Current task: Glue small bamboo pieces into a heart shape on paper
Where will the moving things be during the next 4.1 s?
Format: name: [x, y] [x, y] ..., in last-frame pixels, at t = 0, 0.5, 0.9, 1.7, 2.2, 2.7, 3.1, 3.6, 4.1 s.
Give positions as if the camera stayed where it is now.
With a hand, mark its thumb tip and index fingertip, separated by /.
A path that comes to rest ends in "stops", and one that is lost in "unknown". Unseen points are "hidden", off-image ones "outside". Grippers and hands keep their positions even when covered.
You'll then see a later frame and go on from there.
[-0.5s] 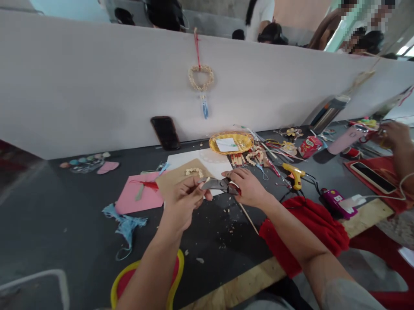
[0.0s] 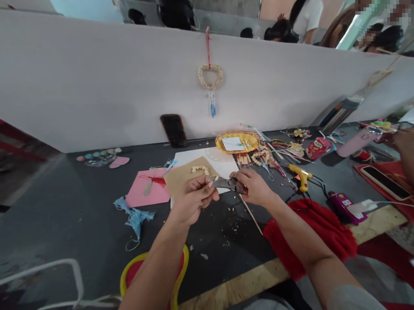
left hand: [220, 185]/[212, 191] [220, 187]/[211, 193] [219, 179]/[215, 182] [221, 184]/[212, 189] [220, 188]/[212, 192] [213, 180]/[214, 184] [220, 180]/[214, 186] [221, 183]/[212, 189] [221, 188]/[212, 192]

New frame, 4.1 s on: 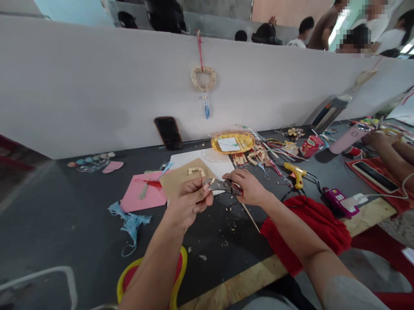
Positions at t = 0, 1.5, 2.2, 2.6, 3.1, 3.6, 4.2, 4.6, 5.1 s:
red-handled cutting shears: [227, 186] [256, 184] [267, 188] stops
short bamboo stick: [210, 183] [200, 182] [202, 182] [206, 184] [211, 183] [212, 181] [217, 185] stops
left hand: [217, 188]/[208, 192] [205, 181]/[205, 186] [207, 183]/[206, 184] [210, 185]/[210, 185] [215, 184]/[215, 183] [214, 183]/[214, 182] [218, 183]/[221, 185] [221, 187]/[221, 192] [219, 185]/[222, 192]
right hand: [234, 188]/[223, 179] [256, 191]/[258, 178] [227, 205]/[226, 205] [225, 205]/[226, 206] [232, 202]/[227, 204] [226, 200]/[225, 199] [221, 188]/[222, 187] [222, 190]/[224, 189] [222, 185]/[220, 184]

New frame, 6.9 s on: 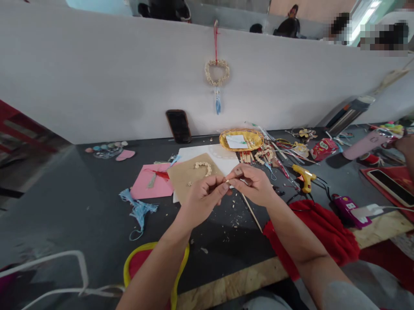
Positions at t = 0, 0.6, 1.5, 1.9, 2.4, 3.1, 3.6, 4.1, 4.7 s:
red-handled cutting shears: [276, 189] [276, 189] [276, 189] [276, 189] [276, 189] [276, 189] [254, 183] [265, 170] [232, 172]
short bamboo stick: [225, 183] [225, 181] [226, 182] [226, 182] [226, 183] [212, 175] [216, 176] [215, 174] [201, 167]
left hand: [231, 184]/[231, 189] [230, 183]/[230, 189] [230, 184]/[231, 187] [230, 184]/[228, 187] [229, 185]/[228, 189] [214, 177]/[216, 180] [216, 178]/[218, 180] [212, 173]/[215, 173] [204, 167]/[206, 169]
right hand: [231, 182]/[227, 182] [230, 183]/[226, 180] [232, 182]/[227, 180] [232, 182]/[227, 181] [231, 183]/[226, 182] [231, 206]/[227, 210] [263, 185]/[264, 183] [263, 173]/[265, 174] [247, 181]/[240, 180]

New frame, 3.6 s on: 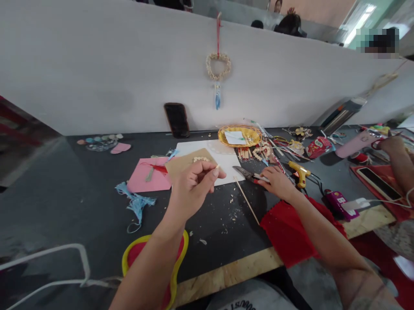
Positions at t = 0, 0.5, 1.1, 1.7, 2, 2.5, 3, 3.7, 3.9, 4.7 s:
red-handled cutting shears: [253, 177] [265, 163] [237, 162] [233, 167] [232, 167] [231, 168] [233, 172] [232, 173] [232, 173] [236, 168]
short bamboo stick: [217, 168] [216, 166] [203, 159] [206, 163] [205, 162] [205, 163] [211, 166] [210, 168] [211, 166] [214, 167]
left hand: [218, 170]/[219, 172] [213, 164]/[216, 166] [206, 159]/[207, 161] [207, 162]/[211, 165] [207, 162]/[212, 169] [206, 163]/[212, 170] [212, 168]/[215, 173] [210, 169]/[213, 181] [211, 167]/[214, 179] [215, 167]/[213, 178]
right hand: [260, 180]/[261, 178] [260, 168]/[262, 169] [246, 175]/[239, 173] [246, 179]/[238, 177] [246, 180]/[238, 178] [247, 181]/[235, 170] [243, 184]/[232, 171] [242, 184]/[230, 171] [243, 183]/[230, 173] [244, 181]/[232, 169]

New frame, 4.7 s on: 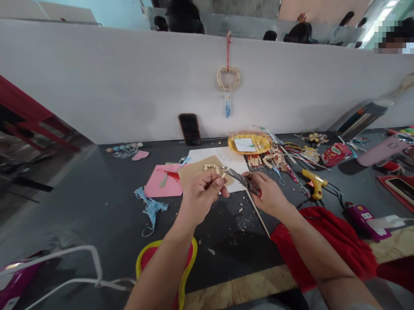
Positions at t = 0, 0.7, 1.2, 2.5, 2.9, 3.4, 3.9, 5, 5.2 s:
red-handled cutting shears: [245, 181] [243, 178] [245, 180] [239, 181] [245, 185] [261, 203] [258, 222] [256, 230] [257, 231]
short bamboo stick: [223, 177] [225, 173] [223, 173] [221, 172] [226, 176] [241, 200] [231, 230] [232, 235] [235, 237]
left hand: [224, 177]/[223, 187] [229, 175]/[226, 182] [226, 176]/[220, 186] [225, 175]/[223, 180] [228, 179]/[227, 183] [246, 205]/[243, 207] [230, 239]/[234, 234] [231, 246]/[233, 245] [235, 249]/[234, 252]
right hand: [254, 190]/[242, 178] [246, 191]/[240, 183] [252, 189]/[244, 168] [247, 193]/[240, 177] [259, 197]/[249, 175] [274, 216]/[264, 201] [269, 235]/[260, 217] [268, 242]/[260, 225] [270, 244]/[260, 227]

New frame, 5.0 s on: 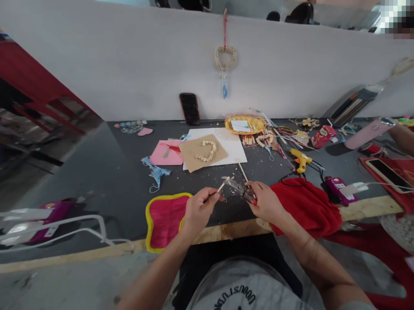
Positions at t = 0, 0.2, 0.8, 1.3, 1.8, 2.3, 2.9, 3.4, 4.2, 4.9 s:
red-handled cutting shears: [242, 190] [243, 192] [243, 194] [242, 194] [242, 192] [243, 196] [242, 194] [242, 198] stops
short bamboo stick: [221, 188] [222, 189] [223, 192] [222, 192] [222, 190] [223, 193] [222, 191] [222, 194] stops
left hand: [219, 193]/[221, 196] [221, 195]/[221, 200] [223, 197]/[220, 203] [224, 199]/[220, 204] [223, 196]/[220, 200] [224, 199]/[219, 206] [224, 196]/[220, 200] [223, 200]/[218, 206] [223, 199]/[217, 204] [224, 204]/[219, 208]
right hand: [251, 199]/[245, 187] [252, 201]/[246, 188] [251, 202]/[244, 190] [251, 203]/[245, 193] [250, 201]/[245, 189] [248, 205]/[244, 193] [249, 203]/[244, 190] [251, 207]/[243, 195] stops

